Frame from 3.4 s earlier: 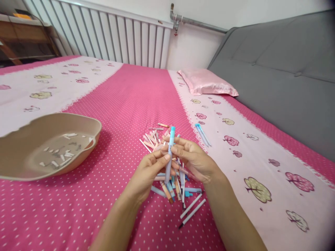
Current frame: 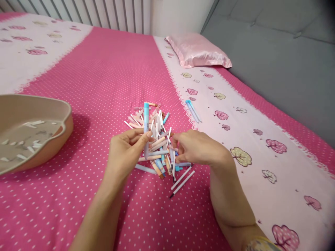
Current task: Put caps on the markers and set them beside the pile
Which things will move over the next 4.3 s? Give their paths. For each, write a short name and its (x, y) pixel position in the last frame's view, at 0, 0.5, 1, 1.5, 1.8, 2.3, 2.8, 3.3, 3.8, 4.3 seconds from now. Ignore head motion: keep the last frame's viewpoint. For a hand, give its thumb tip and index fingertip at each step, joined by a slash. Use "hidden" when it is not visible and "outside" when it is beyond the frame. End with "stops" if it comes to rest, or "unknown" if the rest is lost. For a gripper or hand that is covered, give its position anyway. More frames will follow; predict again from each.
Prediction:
small blue marker cap: (178, 168) hidden hidden hidden hidden (183, 105) (176, 110) (173, 113) (171, 114) (170, 116)
left hand: (154, 133)/(152, 131) (149, 134)/(148, 131) (149, 134)/(147, 130) (148, 132)/(143, 126) (148, 129)/(145, 127) (154, 136)/(155, 131) (153, 135)/(153, 130) stops
right hand: (179, 160)/(177, 153) (171, 161)/(165, 152) (172, 142)/(166, 141) (164, 127)/(163, 122) (170, 114)/(172, 113) (186, 106)/(184, 100) (182, 112)/(181, 100) (177, 115)/(177, 102) (176, 117)/(174, 106) (170, 119)/(170, 112)

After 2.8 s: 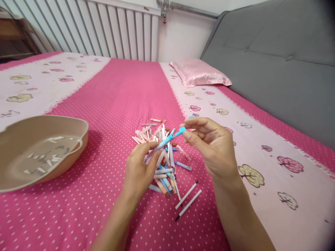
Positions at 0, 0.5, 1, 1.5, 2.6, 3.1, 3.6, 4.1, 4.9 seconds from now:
light blue marker: (159, 147) (159, 146) (160, 146) (160, 146) (144, 141) (140, 147) (136, 152) (136, 150) (138, 146)
small blue marker cap: (181, 130) (178, 132) (176, 133) (175, 134) (134, 119) (124, 130) (117, 136) (118, 132) (123, 126)
left hand: (160, 151)/(160, 146) (159, 152)/(160, 146) (159, 152)/(158, 146) (159, 152)/(158, 146) (153, 147)/(148, 141) (118, 137)/(119, 131) (119, 138)/(120, 136) (126, 140)/(128, 135) (139, 143)/(138, 138)
right hand: (186, 132)/(186, 122) (182, 135)/(182, 123) (181, 136)/(179, 126) (176, 138)/(176, 131) (154, 165)/(154, 161) (154, 168)/(154, 167) (154, 171)/(153, 170) (153, 171)/(152, 171) (150, 171)/(147, 166)

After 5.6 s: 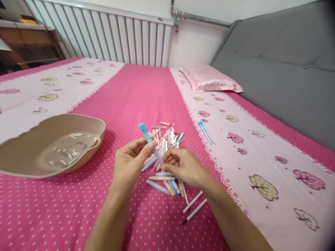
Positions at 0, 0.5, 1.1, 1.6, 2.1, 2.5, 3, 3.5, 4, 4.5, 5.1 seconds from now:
light blue marker: (152, 146) (151, 147) (148, 153) (150, 148) (153, 145) (152, 143) (160, 134) (211, 119) (212, 129) (209, 132) (208, 132)
small blue marker cap: (142, 127) (140, 129) (133, 137) (138, 131) (140, 126) (138, 125) (148, 117) (208, 106) (208, 118) (203, 122) (203, 122)
left hand: (156, 144)/(155, 140) (143, 139)/(142, 133) (136, 138)/(137, 134) (146, 141)/(145, 137) (161, 146)/(163, 149) (160, 146)/(162, 150) (161, 146)/(160, 142) (161, 146)/(159, 143) (160, 145)/(159, 143) stops
right hand: (161, 168)/(162, 165) (162, 168)/(162, 167) (162, 171)/(161, 171) (163, 168)/(161, 168) (164, 165)/(161, 163) (162, 166)/(162, 161) (170, 153)/(171, 150) (213, 132)/(214, 132) (216, 137)/(216, 137) stops

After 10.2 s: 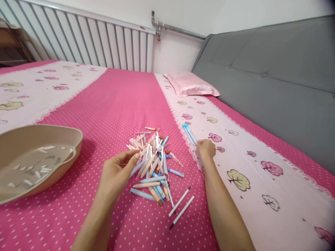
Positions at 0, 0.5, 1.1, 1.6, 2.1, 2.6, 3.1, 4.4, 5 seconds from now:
light blue marker: (192, 135) (191, 134) (191, 135) (193, 134) (202, 123) (198, 131) (194, 135) stops
small blue marker cap: (186, 126) (186, 125) (187, 125) (188, 125) (203, 110) (194, 121) (189, 126) stops
right hand: (198, 143)/(198, 142) (197, 143)/(197, 142) (198, 140)/(199, 140) (197, 141)/(197, 142) (202, 135)/(203, 134) (202, 141)/(202, 141) (199, 143)/(200, 143) (195, 143)/(198, 143) (194, 145)/(195, 144)

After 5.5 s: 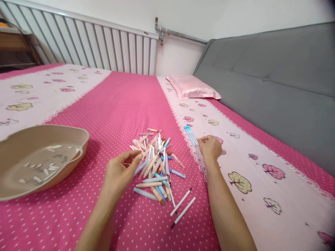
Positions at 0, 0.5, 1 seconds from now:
left hand: (143, 156)/(141, 153) (112, 209)/(102, 190) outside
right hand: (199, 139)/(201, 140) (238, 195)/(246, 187) (267, 235)/(272, 215)

